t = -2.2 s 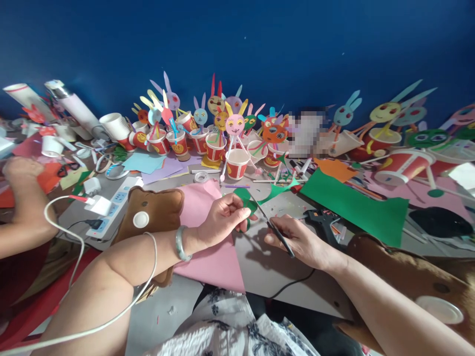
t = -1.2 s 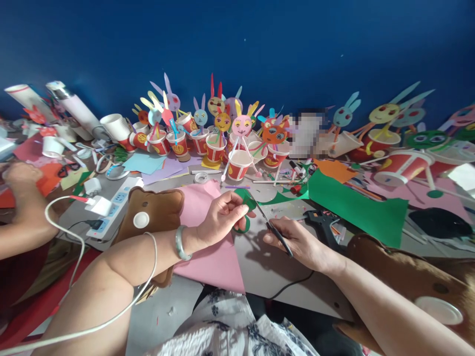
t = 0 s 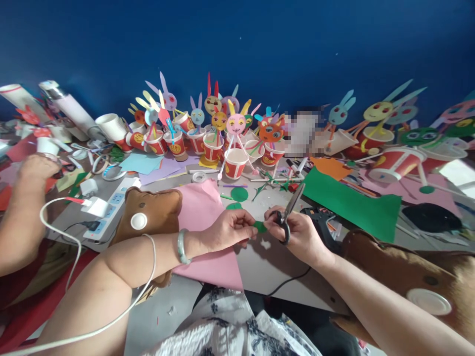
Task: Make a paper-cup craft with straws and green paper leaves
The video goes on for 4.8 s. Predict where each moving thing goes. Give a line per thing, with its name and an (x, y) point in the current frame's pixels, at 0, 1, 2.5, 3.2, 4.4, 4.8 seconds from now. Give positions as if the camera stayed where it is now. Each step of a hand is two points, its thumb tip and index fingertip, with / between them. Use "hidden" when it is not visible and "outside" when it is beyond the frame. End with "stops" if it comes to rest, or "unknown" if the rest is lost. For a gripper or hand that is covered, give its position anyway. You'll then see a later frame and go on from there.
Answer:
black-handled scissors: (286, 215) (267, 226) (269, 225) (269, 223) (270, 227) (269, 228)
small green paper cutout: (259, 226) (248, 203) (248, 204) (247, 205) (244, 206) (244, 208)
left hand: (263, 231)/(252, 229) (250, 207)/(240, 211) (250, 208)/(238, 210) (249, 207)/(240, 215) (251, 209)/(244, 216) (251, 213)/(241, 219)
right hand: (263, 222)/(270, 226) (252, 235)/(273, 236) (258, 236)/(276, 239) (255, 237)/(275, 241) (254, 238)/(278, 241) (255, 240)/(280, 240)

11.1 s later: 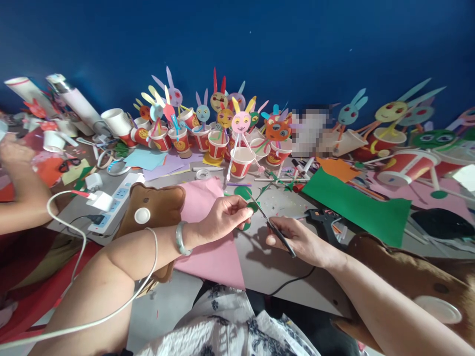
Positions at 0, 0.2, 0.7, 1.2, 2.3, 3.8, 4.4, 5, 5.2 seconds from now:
black-handled scissors: (272, 226) (274, 225) (275, 226) (274, 226) (273, 226) (275, 226) (273, 226) (291, 209) (285, 212)
small green paper cutout: (252, 207) (253, 206) (252, 205) (252, 205) (250, 204) (250, 203) (249, 202) (256, 211) (258, 216)
left hand: (254, 209)/(244, 216) (255, 209)/(244, 216) (254, 206)/(243, 213) (254, 205)/(244, 212) (250, 201)/(245, 209) (253, 207)/(242, 214) (252, 204)/(242, 212) (261, 213)/(248, 222) (258, 216)/(252, 228)
right hand: (260, 240)/(278, 241) (261, 238)/(280, 240) (261, 236)/(283, 241) (262, 237)/(281, 241) (260, 237)/(285, 239) (260, 237)/(285, 240) (260, 235)/(284, 239) (269, 216)/(272, 220) (265, 220)/(267, 221)

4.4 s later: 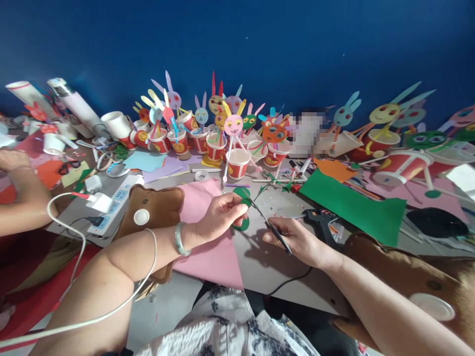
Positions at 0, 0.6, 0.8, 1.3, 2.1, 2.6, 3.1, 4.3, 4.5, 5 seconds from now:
black-handled scissors: (270, 226) (288, 209) (281, 212) (278, 220) (282, 207) (269, 211) (266, 213) (265, 213) (266, 213) (260, 217)
small green paper cutout: (246, 203) (253, 212) (255, 217) (254, 223) hidden hidden hidden hidden hidden hidden
pink paper sheet: (212, 250) (212, 250) (212, 250) (212, 250) (212, 250) (208, 250) (208, 256) (203, 256) (203, 255) (203, 251)
left hand: (249, 205)/(239, 212) (258, 214)/(246, 222) (255, 216)/(249, 229) (250, 219)/(245, 224) (237, 202)/(237, 203) (213, 207)/(232, 205) (198, 204)/(204, 214) (203, 201)/(204, 197) (201, 199)/(204, 195) (197, 194)/(203, 195)
right hand: (257, 235)/(281, 239) (266, 217)/(269, 220) (262, 220)/(264, 221) (261, 226)/(269, 231) (268, 206)/(283, 215) (263, 214)/(279, 220) (261, 216)/(276, 221) (260, 215)/(276, 222) (260, 214)/(277, 220) (260, 220)/(269, 220)

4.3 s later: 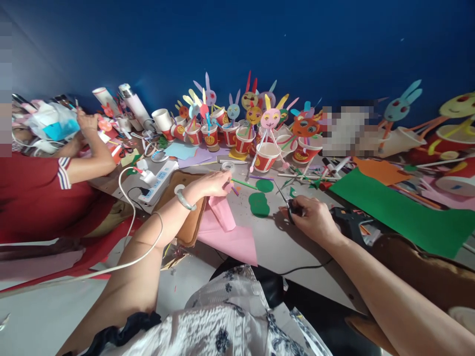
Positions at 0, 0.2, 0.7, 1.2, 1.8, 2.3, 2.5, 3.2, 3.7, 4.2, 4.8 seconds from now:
black-handled scissors: (288, 205) (289, 204) (282, 208) (282, 207) (284, 209) (321, 199) (325, 199) (319, 199) (313, 200) (335, 192) (465, 253)
left hand: (229, 187)/(230, 185) (227, 186)/(230, 183) (223, 182)/(229, 183) (222, 177)/(227, 179) (224, 170)/(228, 175) (223, 172)/(228, 176) (223, 171)/(228, 175) (219, 164)/(225, 163) (220, 164)/(225, 159) (232, 166)/(240, 164) (208, 196)/(209, 203)
right hand: (283, 205)/(299, 214) (282, 204)/(300, 212) (282, 211)/(292, 212) (282, 210)/(293, 212) (282, 211)/(295, 213) (303, 198)/(307, 207) (304, 200)/(308, 207) (299, 199)/(306, 208) (296, 201)/(304, 211) (309, 192)/(312, 201) (403, 235)/(419, 253)

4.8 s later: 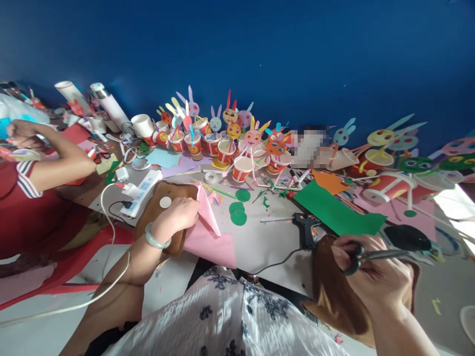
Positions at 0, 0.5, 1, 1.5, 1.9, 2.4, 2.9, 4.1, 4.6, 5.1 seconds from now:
black-handled scissors: (364, 256) (350, 259) (327, 254) (284, 243) (288, 241) stops
pink paper sheet: (209, 231) (216, 206) stops
large green paper sheet: (338, 212) (338, 212) (338, 212) (338, 212) (337, 208) (366, 200) (386, 177) (370, 188) stops
thin orange strip: hidden hidden hidden hidden hidden hidden hidden hidden (356, 178) (253, 205)
left hand: (193, 208)/(194, 215) (235, 208)/(235, 207) (260, 237)/(249, 232) (260, 232)/(250, 229) (259, 230)/(249, 228) (258, 229)/(248, 227) (258, 228)/(248, 227) (258, 227)/(247, 226) (259, 228)/(249, 226) (264, 211)/(265, 217)
right hand: (334, 242)/(342, 255) (333, 253)/(342, 264) (320, 259)/(332, 265) (294, 263)/(298, 257) (323, 227)/(335, 232) (363, 206)/(362, 210) (382, 194)/(386, 194) unknown

